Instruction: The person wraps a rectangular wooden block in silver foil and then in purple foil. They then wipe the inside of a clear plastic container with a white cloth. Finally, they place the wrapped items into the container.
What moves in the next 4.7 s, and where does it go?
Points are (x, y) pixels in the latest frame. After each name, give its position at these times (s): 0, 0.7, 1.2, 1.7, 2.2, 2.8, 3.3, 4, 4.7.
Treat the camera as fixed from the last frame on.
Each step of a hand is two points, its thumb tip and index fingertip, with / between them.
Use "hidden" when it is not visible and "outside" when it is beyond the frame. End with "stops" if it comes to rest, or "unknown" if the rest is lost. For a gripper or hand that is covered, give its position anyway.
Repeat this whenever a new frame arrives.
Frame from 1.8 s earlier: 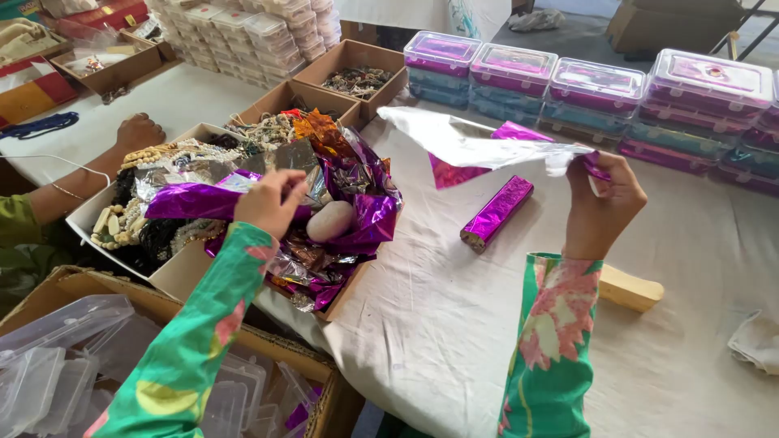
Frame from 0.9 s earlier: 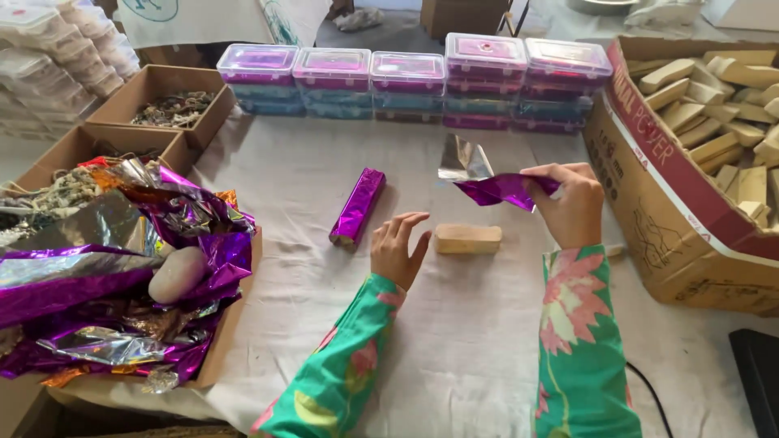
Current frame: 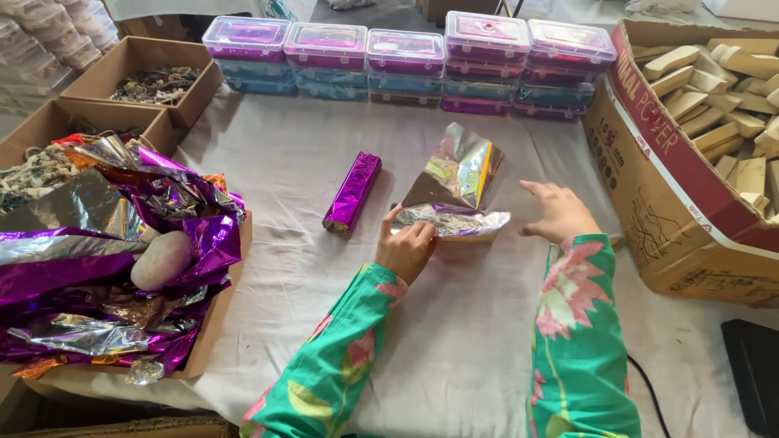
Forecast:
purple and silver foil sheet: (455, 189) (438, 164) (464, 204) (453, 201) (440, 197) (440, 197) (440, 197) (440, 197) (444, 191)
small stack of wooden blocks: (467, 237) (468, 228) (529, 220) (557, 175) (457, 215) (449, 229) (457, 221) stops
left hand: (435, 235)/(431, 234) (433, 234)/(429, 225) (458, 275)/(463, 242) (471, 280)/(466, 242) (435, 221)/(422, 199) (434, 245)/(423, 215) (434, 248)/(416, 201) (436, 238)/(427, 211) (443, 253)/(437, 249)
right hand: (522, 234)/(523, 180) (480, 244)/(478, 216) (530, 234)/(535, 208) (558, 199)/(574, 168) (469, 231)/(468, 206) (468, 244)/(456, 211) (468, 235)/(464, 207) (474, 241)/(462, 205) (477, 238)/(466, 207)

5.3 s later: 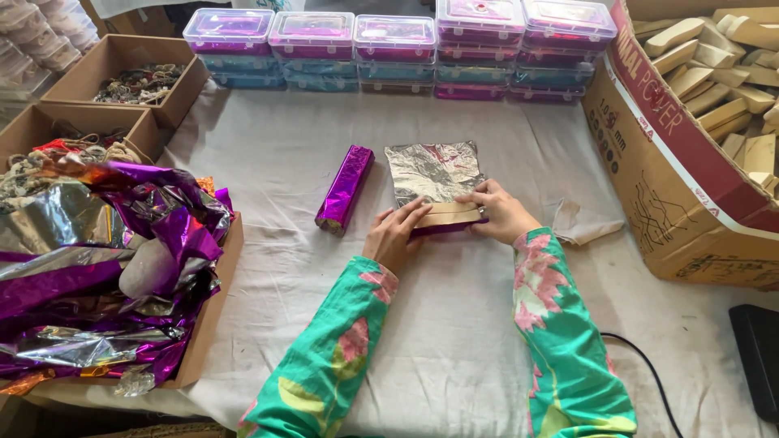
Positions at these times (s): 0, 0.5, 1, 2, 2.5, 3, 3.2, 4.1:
purple and silver foil sheet: (436, 185) (442, 193) (446, 203) (446, 208) (446, 209) stops
left hand: (424, 242)/(428, 204) (429, 228)/(427, 209) (426, 227)/(424, 216) (437, 236)/(430, 227) (429, 247)/(432, 217) (427, 249)/(428, 218) (432, 247)/(423, 219) (418, 212)/(417, 212)
right hand: (471, 231)/(456, 199) (477, 227)/(469, 206) (477, 224)/(470, 216) (473, 214)/(469, 201) (468, 237)/(459, 211) (468, 247)/(459, 214) stops

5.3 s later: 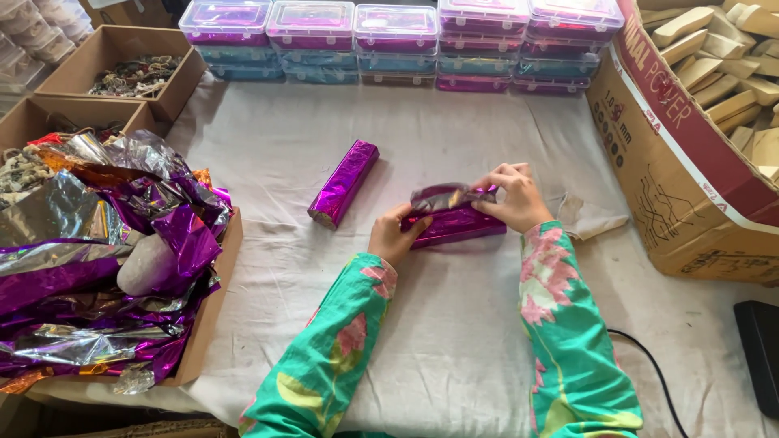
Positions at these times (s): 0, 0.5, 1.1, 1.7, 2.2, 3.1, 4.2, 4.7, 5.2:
purple and silver foil sheet: (454, 217) (456, 225) (447, 225) (445, 226) (448, 220) (380, 188) (383, 184) (374, 198) (374, 198)
white cloth: (589, 218) (589, 218) (589, 218) (589, 218) (589, 218) (589, 218) (589, 218) (572, 234) (502, 213)
left hand: (430, 221)/(422, 209) (430, 220)/(429, 214) (444, 240)/(435, 203) (434, 223)/(429, 219) (435, 238)/(435, 207) (366, 196)/(354, 200) (391, 214)/(379, 173) (464, 271)/(470, 256) (472, 264)/(468, 235)
right hand: (478, 207)/(473, 188) (473, 230)/(463, 192) (462, 234)/(454, 212) (458, 219)/(452, 211) (454, 212)/(452, 206) (469, 191)/(472, 191) (476, 193)/(479, 192) (568, 232)/(556, 215) (539, 186)/(539, 160)

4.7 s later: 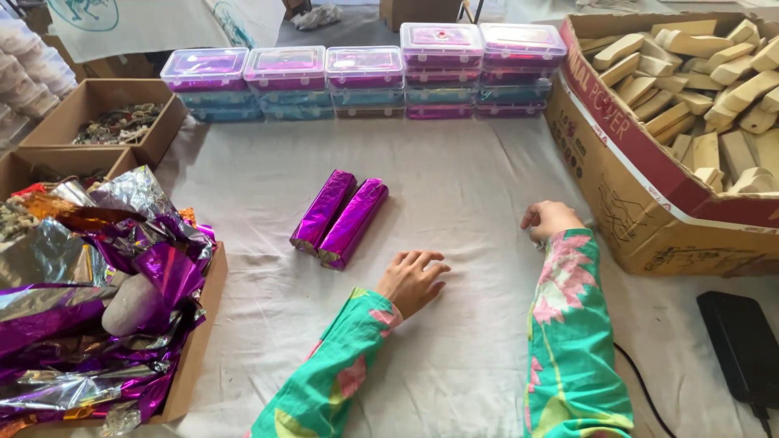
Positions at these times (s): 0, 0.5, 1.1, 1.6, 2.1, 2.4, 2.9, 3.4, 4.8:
white cloth: (539, 241) (464, 225) (432, 211) (454, 247) (422, 240) (420, 246) (414, 246) (419, 241) (417, 217)
left hand: (441, 284)/(445, 269) (447, 276)/(441, 249) (396, 233)/(410, 233) (422, 245)/(420, 237) (402, 237)/(390, 222) (399, 229)/(389, 219) (434, 275)/(427, 269) (407, 241)/(401, 242) (390, 235)/(382, 226)
right hand: (537, 240)/(525, 225) (500, 198)/(496, 175) (467, 209)/(459, 202) (463, 216)/(456, 211) (433, 215)/(427, 206) (413, 209)/(413, 176) (430, 219)/(429, 194) (443, 242)/(435, 231) (451, 197)/(455, 193)

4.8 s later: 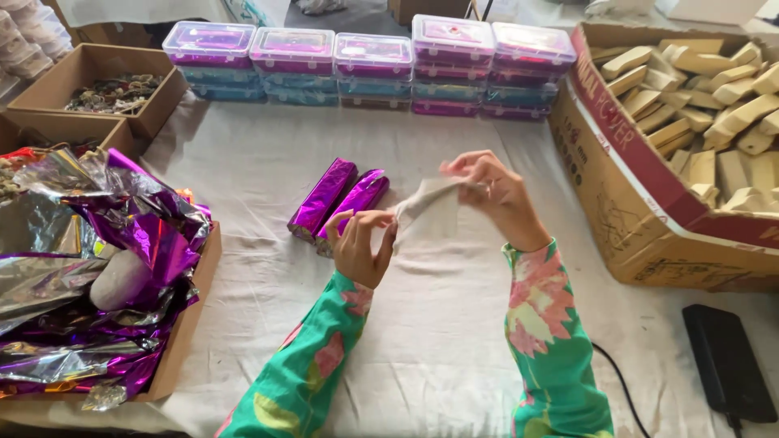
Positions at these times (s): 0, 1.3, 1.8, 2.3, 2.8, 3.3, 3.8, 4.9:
white cloth: (428, 207) (540, 187) (533, 188) (534, 192) (554, 186) (562, 180) (534, 183) (520, 227)
clear plastic container with hinged lid: hidden hidden hidden hidden (430, 322) (446, 240) (460, 233) (447, 235)
right hand: (461, 191)/(465, 188) (551, 156)/(566, 156) (545, 157)/(558, 158) (540, 162)/(553, 163) (566, 153)/(575, 153) (575, 148)/(586, 150) (545, 155)/(557, 155) (519, 204)/(519, 198)

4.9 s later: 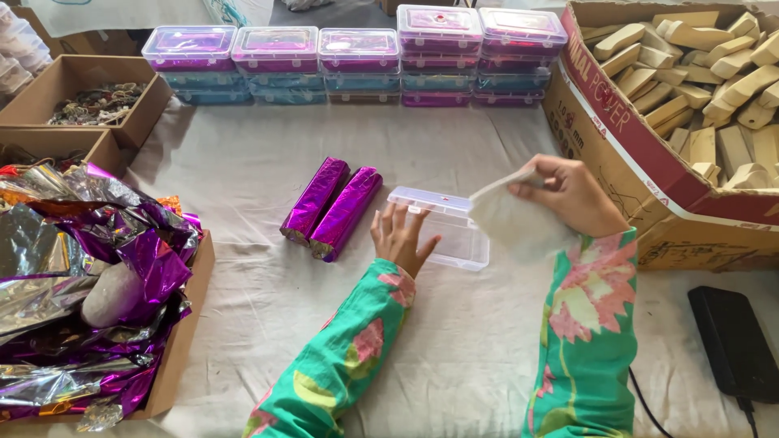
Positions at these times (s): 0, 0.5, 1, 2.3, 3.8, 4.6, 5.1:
white cloth: (516, 217) (476, 223) (492, 225) (430, 214) (429, 224) (452, 230) (450, 228)
left hand: (439, 233)/(423, 206) (443, 248)/(414, 191) (448, 267)/(419, 194) (452, 259)/(412, 195) stops
right hand: (514, 192)/(514, 186) (467, 212)/(471, 197) (477, 199)/(484, 188) (426, 237)/(419, 228) (429, 241)/(420, 238) (445, 231)/(439, 223) (446, 231)/(438, 221)

